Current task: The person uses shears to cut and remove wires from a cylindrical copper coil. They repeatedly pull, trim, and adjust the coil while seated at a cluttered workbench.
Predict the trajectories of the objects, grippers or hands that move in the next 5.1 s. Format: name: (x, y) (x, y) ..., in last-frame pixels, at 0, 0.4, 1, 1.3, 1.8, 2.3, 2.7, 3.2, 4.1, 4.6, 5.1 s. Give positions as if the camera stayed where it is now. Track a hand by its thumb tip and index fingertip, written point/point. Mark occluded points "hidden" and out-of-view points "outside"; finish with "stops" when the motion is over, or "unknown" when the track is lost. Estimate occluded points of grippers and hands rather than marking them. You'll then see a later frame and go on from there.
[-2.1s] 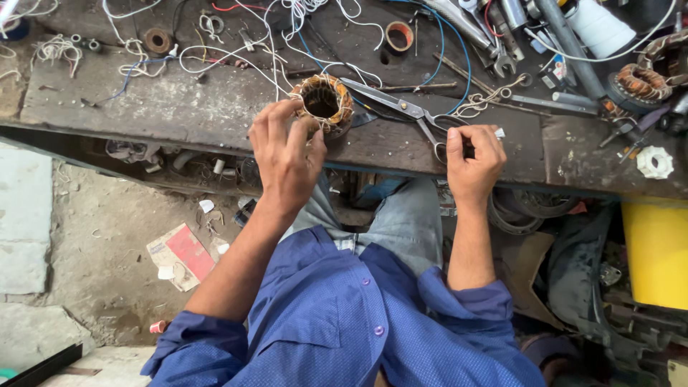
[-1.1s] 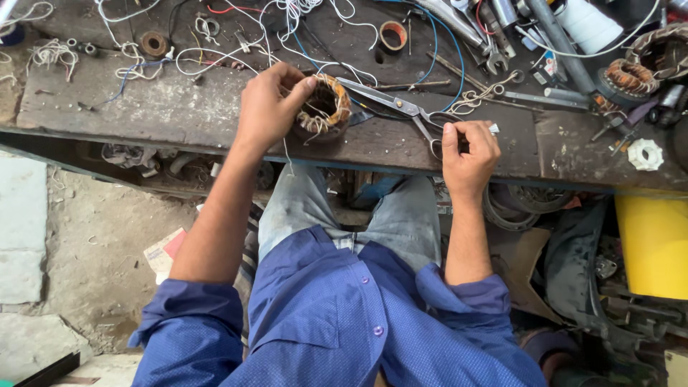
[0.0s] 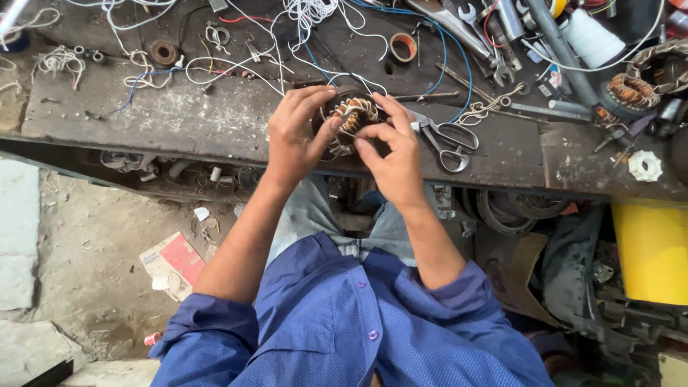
large metal shears: (417, 118) (417, 118) (417, 118) (417, 118) (417, 118) (417, 118) (417, 118) (417, 118) (419, 117) (416, 127) (428, 149)
short white lead wire: (347, 134) (342, 142) (352, 145) (344, 159) (348, 147) (373, 189) (420, 172) (350, 163) stops
left hand: (338, 116)/(330, 91) (346, 124)/(334, 93) (346, 121)/(329, 88) (342, 120)/(325, 89) (340, 115)/(327, 89) (348, 124)/(329, 87) (325, 109)/(319, 97) (337, 133)/(332, 123) (358, 134)/(352, 125) (331, 111)/(327, 107) (315, 110)/(312, 112)
right hand: (357, 144)/(359, 136) (349, 147)/(353, 137) (360, 159)/(374, 165) (359, 167)/(373, 163) (359, 161)/(356, 158) (400, 246)/(391, 232) (502, 201)/(499, 185) (449, 163)/(457, 150) (431, 148)/(447, 135) (440, 174)/(443, 160) (446, 203)/(455, 193)

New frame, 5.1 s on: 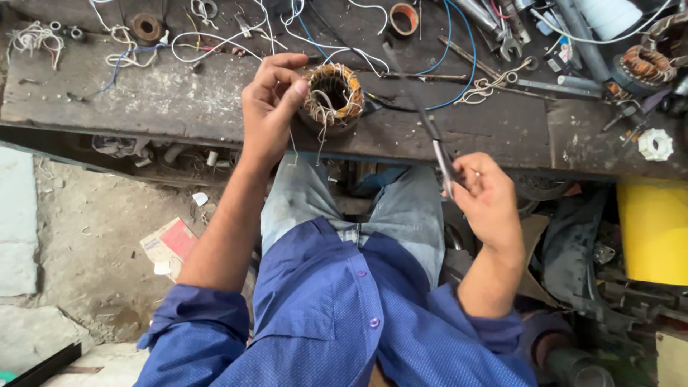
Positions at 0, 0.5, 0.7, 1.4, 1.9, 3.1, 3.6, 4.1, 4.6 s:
large metal shears: (429, 125) (411, 159) (397, 174) (393, 182) (395, 185) (380, 162) (491, 152) (427, 157) (455, 128)
left hand: (307, 83)/(305, 86) (338, 118)/(334, 107) (346, 114)/(335, 83) (345, 124)/(343, 108) (347, 126)/(345, 112) (344, 119)/(336, 105) (341, 118)/(329, 108) (328, 74)/(317, 75) (285, 92)/(273, 69)
right hand: (448, 183)/(456, 172) (409, 225)/(436, 202) (413, 235)/(423, 208) (455, 223)/(416, 209) (460, 230)/(423, 213) (388, 217)/(399, 192) (451, 222)/(476, 192) (407, 200)/(435, 184) (441, 167)/(462, 153)

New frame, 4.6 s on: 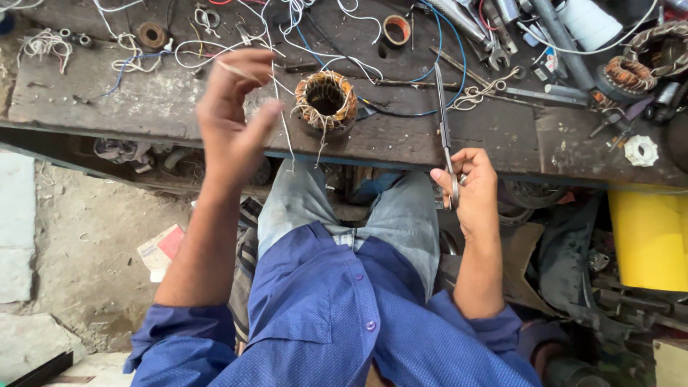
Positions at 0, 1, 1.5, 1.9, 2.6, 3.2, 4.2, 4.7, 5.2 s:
cylindrical copper stator coil: (326, 104) (361, 117) (364, 123) (373, 125) (366, 118) stops
large metal shears: (445, 135) (448, 122) (424, 94) (434, 92) stops
short white lead wire: (321, 145) hidden hidden hidden hidden hidden (340, 131) (355, 160) (355, 160)
left hand: (280, 100)/(269, 78) (365, 145)/(354, 112) (354, 150)/(351, 102) (359, 152)/(358, 109) (333, 143)/(316, 114) (345, 155)/(330, 155) (329, 136)/(328, 126) (320, 303)/(348, 280) (322, 333)/(357, 310)
right hand: (432, 173)/(453, 160) (440, 161)/(458, 142) (439, 139)/(446, 126) (444, 140)/(452, 129) (439, 137)/(449, 125) (446, 135)/(456, 122) (443, 136)/(453, 126) stops

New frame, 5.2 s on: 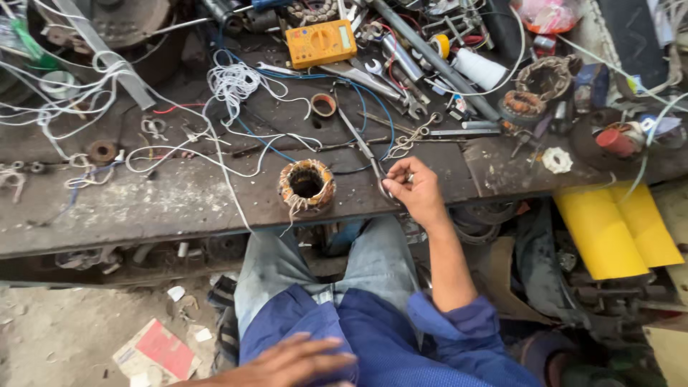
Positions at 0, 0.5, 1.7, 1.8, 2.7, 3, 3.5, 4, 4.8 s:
cylindrical copper stator coil: (306, 187) (306, 187) (306, 187) (306, 187) (299, 187) (298, 187) (301, 188) (303, 192) (278, 195)
large metal shears: (364, 149) (364, 142) (372, 144) (389, 141) (382, 151) (384, 154) (404, 142) (393, 229) (345, 254)
left hand: outside/(339, 367) (307, 254)/(287, 221) (260, 188)/(254, 177) (227, 194)/(219, 186) (292, 188)/(286, 185) (291, 179)/(281, 173) (308, 211)/(265, 156) (311, 219)/(280, 163) (291, 223)/(265, 165)
right hand: (386, 182)/(392, 172) (389, 169)/(394, 163) (391, 181)/(400, 161) (401, 182)/(412, 159) (399, 185)/(401, 165) (400, 186)/(403, 167) (389, 178)/(409, 170) (378, 266)/(389, 257) (378, 304)/(366, 281)

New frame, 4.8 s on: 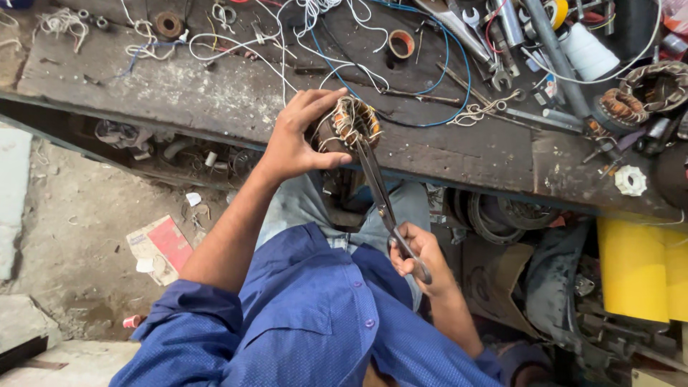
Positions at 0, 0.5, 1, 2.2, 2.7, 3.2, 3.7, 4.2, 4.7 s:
large metal shears: (386, 212) (403, 211) (397, 214) (392, 209) (371, 205) (375, 203) (369, 202) (369, 205) (373, 187)
right hand: (409, 269)/(396, 245) (436, 262)/(422, 247) (430, 266)/(415, 247) (417, 259)/(409, 242) (387, 254)/(377, 227) (388, 257)/(380, 242) (384, 251)/(378, 245) (365, 247)/(371, 246) (374, 236)/(367, 230)

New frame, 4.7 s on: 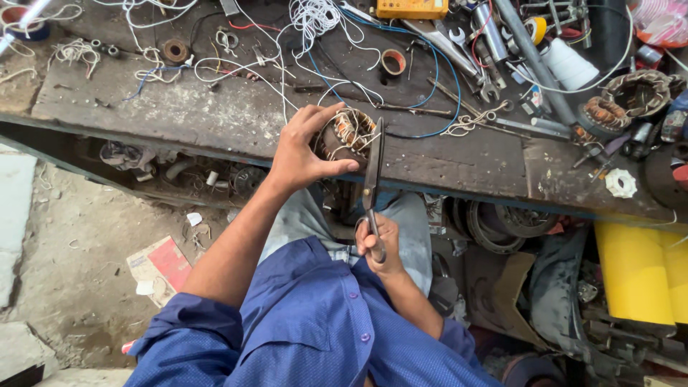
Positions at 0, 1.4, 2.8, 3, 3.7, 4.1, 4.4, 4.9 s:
large metal shears: (369, 195) (417, 186) (409, 193) (398, 206) (366, 221) (437, 196) (429, 198) (409, 198)
short white lead wire: hidden hidden hidden hidden (334, 175) (334, 175) (337, 170) (346, 203)
left hand: (356, 167)/(342, 105) (354, 168)/(348, 104) (344, 146)/(339, 142) (339, 139)/(333, 138) (337, 130)/(332, 130) (337, 182)/(316, 182) (342, 181)/(323, 190) (350, 210)/(337, 229)
right hand: (372, 242)/(365, 237) (425, 225)/(407, 224) (399, 230)/(402, 236) (398, 248)/(396, 247) (419, 260)/(380, 272) (430, 232)/(413, 236) (419, 230)/(406, 239) (397, 232)/(391, 240)

